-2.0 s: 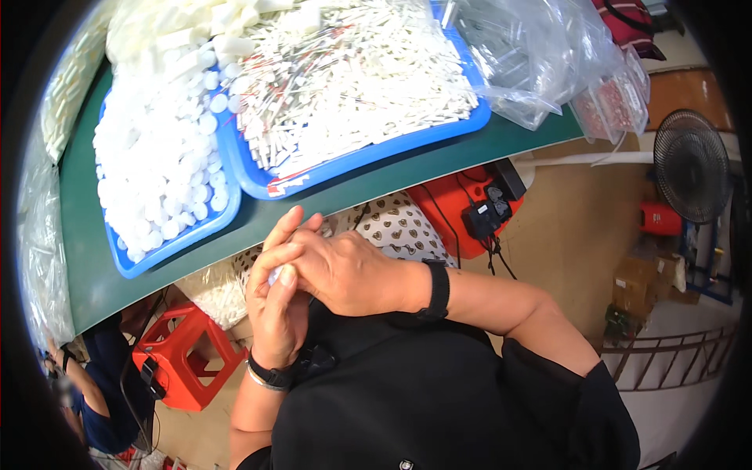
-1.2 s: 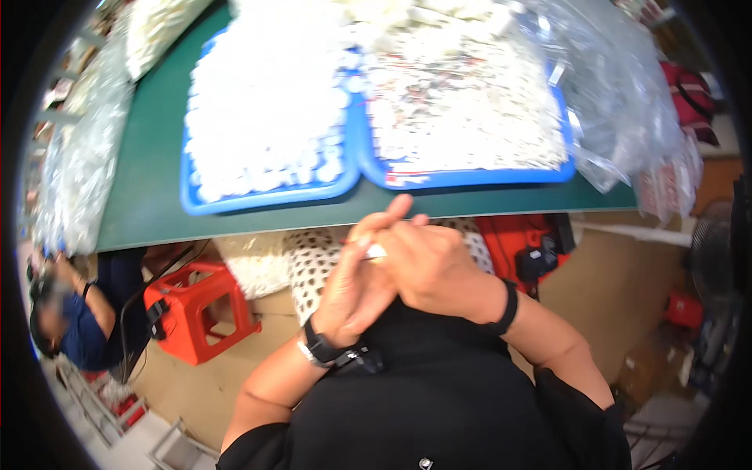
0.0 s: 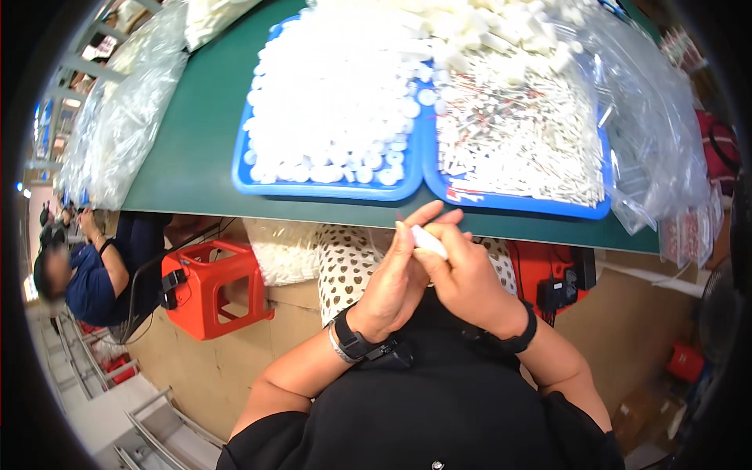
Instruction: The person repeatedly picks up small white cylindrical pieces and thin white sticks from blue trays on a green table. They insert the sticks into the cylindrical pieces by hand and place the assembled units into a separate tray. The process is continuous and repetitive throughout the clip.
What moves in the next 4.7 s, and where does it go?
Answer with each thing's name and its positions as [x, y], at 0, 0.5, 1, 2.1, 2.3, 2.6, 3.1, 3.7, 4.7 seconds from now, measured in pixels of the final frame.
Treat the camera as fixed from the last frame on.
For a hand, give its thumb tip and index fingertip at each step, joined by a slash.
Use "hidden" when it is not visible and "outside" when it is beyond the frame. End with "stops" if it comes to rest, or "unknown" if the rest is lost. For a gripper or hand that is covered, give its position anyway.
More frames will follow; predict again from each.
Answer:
white cylindrical assembly with cap: [428, 241] [422, 252] [415, 250] [431, 259] hidden hidden hidden hidden hidden
translucent white round cap: hidden hidden hidden hidden hidden hidden [420, 171] [441, 202] [448, 208]
thin white stick with wires: hidden hidden hidden hidden hidden hidden [548, 170] [504, 194] [466, 208]
left hand: [397, 220]/[441, 203] [406, 225]/[446, 220] [396, 223]/[442, 218] [357, 205]/[359, 195] [379, 159]/[377, 133] [378, 143]/[378, 125] [405, 168]/[410, 152] [419, 191]/[444, 196] [432, 203]/[452, 199]
right hand: [423, 251]/[423, 237] [427, 247]/[413, 257] [422, 253]/[406, 261] [441, 259]/[442, 236] [509, 143]/[508, 129] [524, 148]/[531, 147] [547, 172]/[541, 164] [511, 194]/[504, 186] [480, 219]/[479, 209]

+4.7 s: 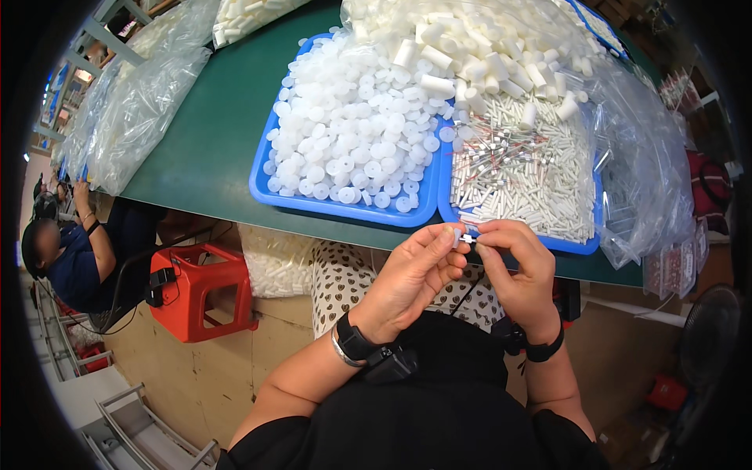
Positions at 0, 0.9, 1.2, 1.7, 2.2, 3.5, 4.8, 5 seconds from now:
translucent white round cap: [456, 237] [446, 239] [452, 237] [433, 220] [451, 230] [444, 241] [439, 268] [433, 264]
thin white stick with wires: [472, 239] [467, 253] [475, 251] [457, 229] [466, 237] [459, 265] [470, 301] [472, 292]
white foam cylinder: hidden hidden hidden hidden hidden [480, 225] [455, 282] [452, 273]
left hand: [443, 232]/[459, 230] [433, 234]/[448, 232] [441, 235]/[455, 227] [421, 220]/[436, 207] [443, 233]/[457, 219] [428, 233]/[453, 228] [455, 273]/[459, 258] [455, 265]/[463, 260]
right hand: [484, 249]/[484, 241] [519, 217]/[515, 203] [519, 207]/[513, 196] [493, 241]/[497, 235] [473, 249]/[470, 240] [488, 243]/[483, 214] [617, 198]/[621, 191] [618, 198]/[620, 194]

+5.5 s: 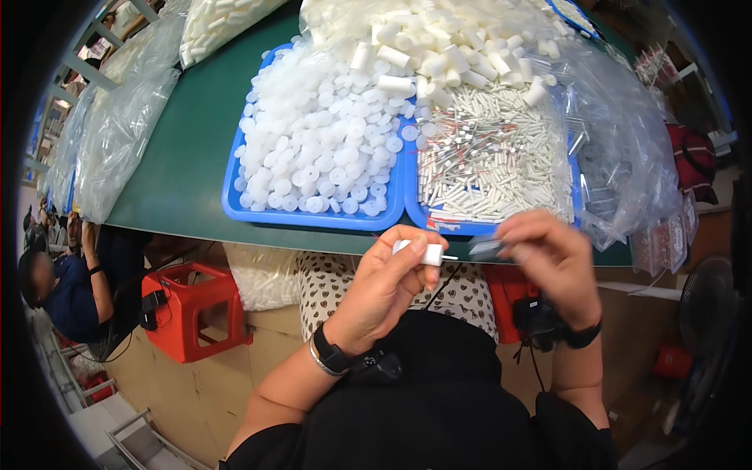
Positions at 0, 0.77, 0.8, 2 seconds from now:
translucent white round cap: [398, 248] [406, 267] [413, 270] hidden
white foam cylinder: [424, 253] [423, 267] [429, 272] [423, 274]
clear plastic tube: [486, 246] [452, 269] [452, 269] hidden
left hand: [417, 240]/[430, 246] [437, 271]/[435, 248] [441, 275]/[440, 248] [413, 257]/[435, 220]
right hand: [520, 248]/[514, 229] [442, 279]/[442, 256] [441, 281]/[441, 260] [421, 283]/[422, 260]

